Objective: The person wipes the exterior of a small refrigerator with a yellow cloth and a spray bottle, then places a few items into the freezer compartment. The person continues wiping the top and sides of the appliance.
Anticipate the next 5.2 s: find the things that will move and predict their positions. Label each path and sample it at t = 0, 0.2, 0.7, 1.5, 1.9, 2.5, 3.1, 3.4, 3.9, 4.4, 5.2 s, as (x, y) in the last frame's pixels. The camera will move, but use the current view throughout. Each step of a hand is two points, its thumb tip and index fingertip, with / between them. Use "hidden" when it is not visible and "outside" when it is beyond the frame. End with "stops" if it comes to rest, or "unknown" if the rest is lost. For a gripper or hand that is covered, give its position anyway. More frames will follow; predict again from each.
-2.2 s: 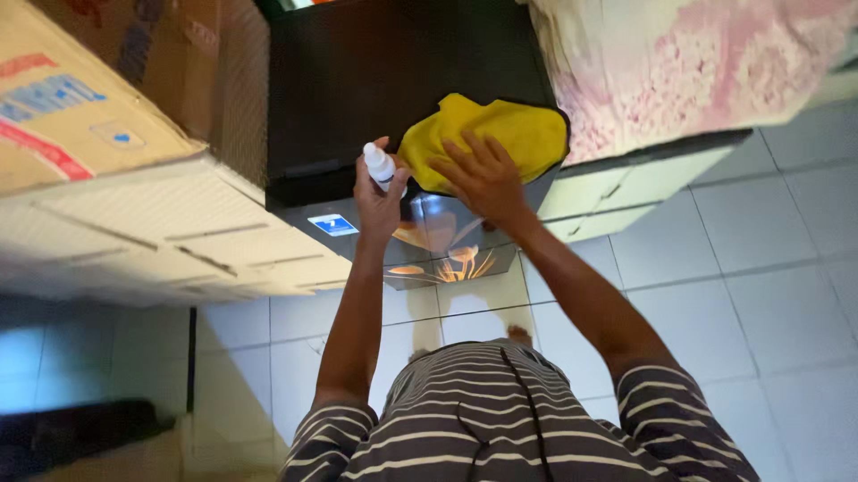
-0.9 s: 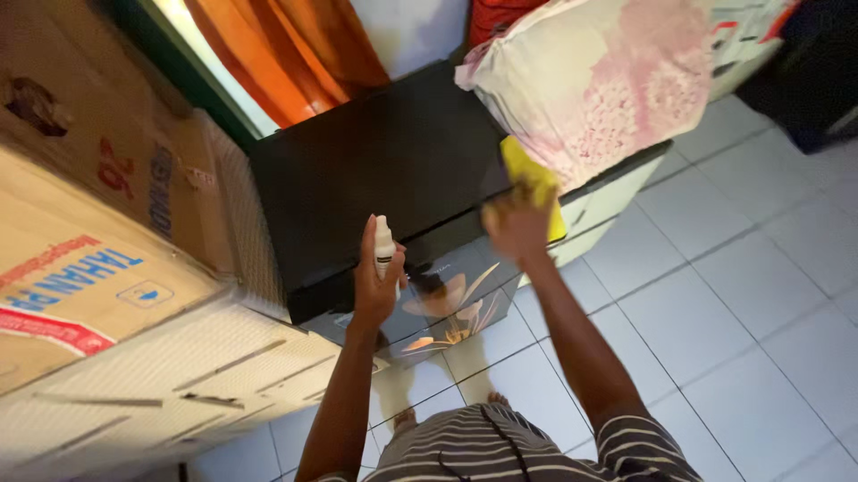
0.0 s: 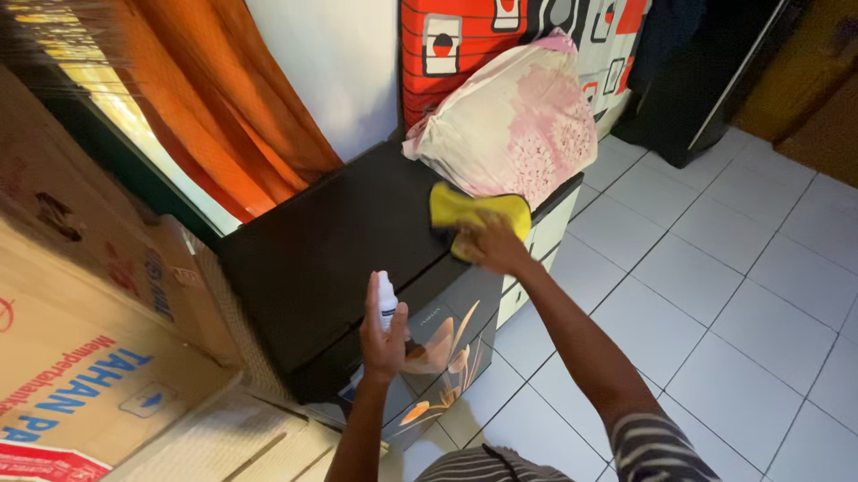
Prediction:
yellow cloth: (483, 218) (445, 237) (450, 240) (444, 239) (444, 230) (447, 248) (277, 367) (411, 256) (287, 360) (452, 245) (488, 278)
small white spray bottle: (387, 303) (376, 300) (354, 309) (354, 321) (356, 319) (345, 322) (234, 429) (234, 430) (251, 414) (291, 390) (347, 342)
left hand: (402, 307)/(373, 275) (393, 306)/(362, 276) (369, 301)/(329, 279) (371, 313)/(343, 299) (372, 310)/(342, 296) (363, 316)/(331, 304) (257, 420)/(204, 416) (252, 422)/(206, 412) (270, 405)/(229, 395) (308, 384)/(271, 369) (365, 339)/(326, 316)
right hand: (459, 263)/(448, 244) (420, 287)/(416, 271) (430, 282)/(419, 271) (432, 272)/(422, 253) (441, 262)/(430, 247) (448, 298)/(433, 278) (318, 395)/(293, 386) (420, 284)/(409, 265) (303, 410)/(289, 390) (434, 281)/(448, 254) (456, 284)/(470, 268)

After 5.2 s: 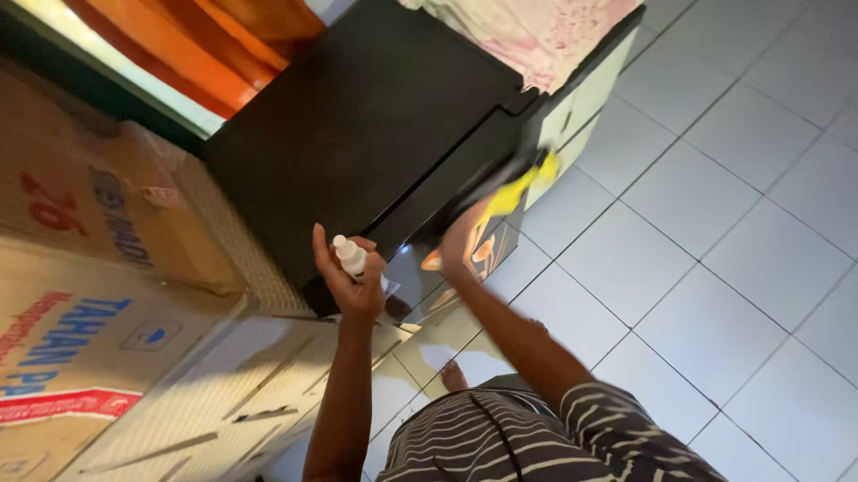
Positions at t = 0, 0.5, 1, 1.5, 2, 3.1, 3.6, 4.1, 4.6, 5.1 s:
yellow cloth: (516, 183) (521, 143) (510, 115) (468, 133) (440, 129) (490, 117) hidden hidden hidden hidden
small white spray bottle: (353, 260) (361, 235) (359, 248) (345, 267) (352, 186) (387, 168) hidden hidden hidden hidden
left hand: (372, 258)/(327, 232) (382, 229)/(355, 206) (380, 241)/(353, 221) (365, 258)/(341, 247) (372, 186)/(345, 170) (633, 155)/(636, 129) (701, 119)/(705, 108) outside outside outside
right hand: (478, 187)/(496, 169) (480, 159)/(489, 143) (463, 145)/(462, 116) (445, 174)/(441, 152) (431, 181)/(421, 162) (632, 155)/(629, 141) (771, 135)/(769, 126) outside outside outside

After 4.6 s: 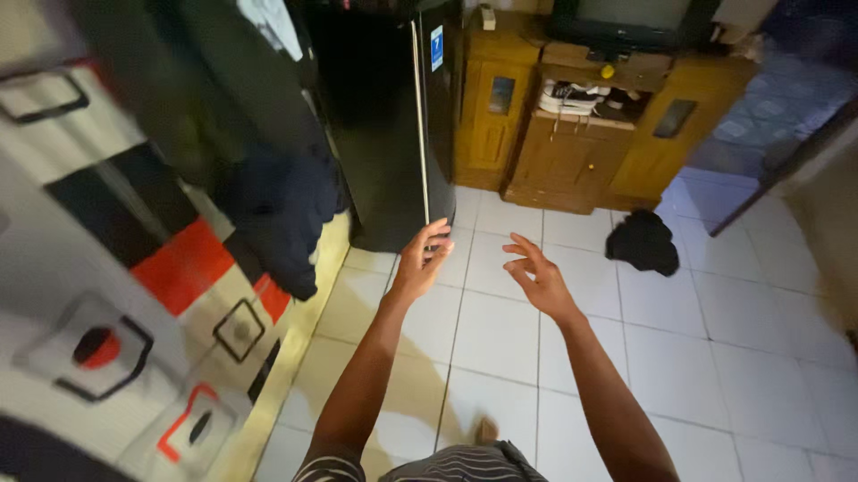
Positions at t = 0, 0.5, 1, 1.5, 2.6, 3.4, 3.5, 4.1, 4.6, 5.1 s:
dark cylinder with metal rings: hidden outside outside outside outside (488, 53) (487, 58) (476, 45) stops
left hand: (448, 246)/(443, 223) (441, 133)/(433, 117) (428, 42)/(417, 25) (399, 8)/outside outside (481, 59)/(476, 55) (481, 62)/(476, 59) (468, 28)/(464, 21) (404, 3)/outside (375, 32)/(358, 17)
right hand: (510, 269)/(515, 235) (483, 134)/(483, 109) (465, 53)/(458, 37) outside outside (485, 55)/(489, 43) (483, 61)/(488, 47) (480, 26)/(489, 12) (402, 1)/outside (372, 28)/(365, 0)

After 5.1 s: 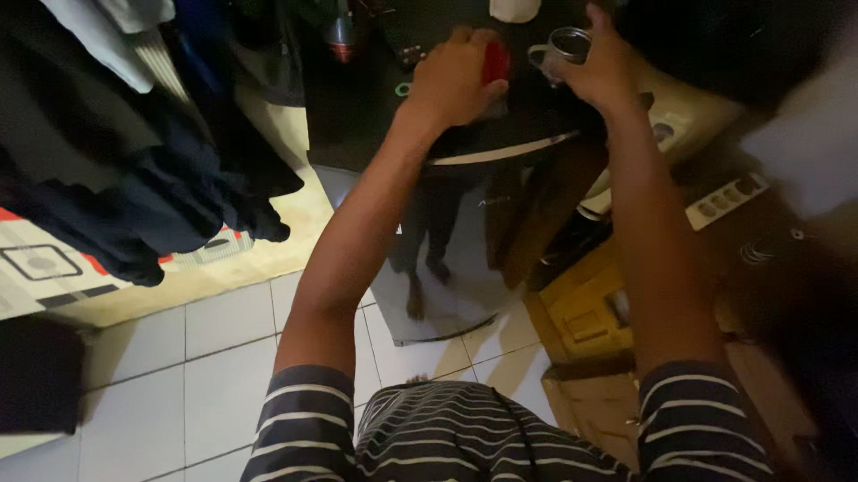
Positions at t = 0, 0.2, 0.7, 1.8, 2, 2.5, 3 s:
loose red artificial rose: (493, 62) (496, 51) outside (459, 53) (454, 45) stops
gray phone case: (492, 108) (492, 108) (492, 108) (516, 22) (524, 20) (517, 16) (412, 50)
green comb: (404, 90) (404, 90) (404, 90) (404, 90) (479, 90) (467, 54) (335, 23)
left hand: (498, 84)/(488, 33) (500, 66)/(487, 43) (454, 9)/outside (446, 55)/(432, 36) (435, 91)/(425, 76) (428, 74)/(421, 65) (313, 39)/(316, 36)
right hand: (548, 64)/outside (550, 71)/(593, 9) (516, 50)/(525, 19) (550, 3)/outside outside outside outside

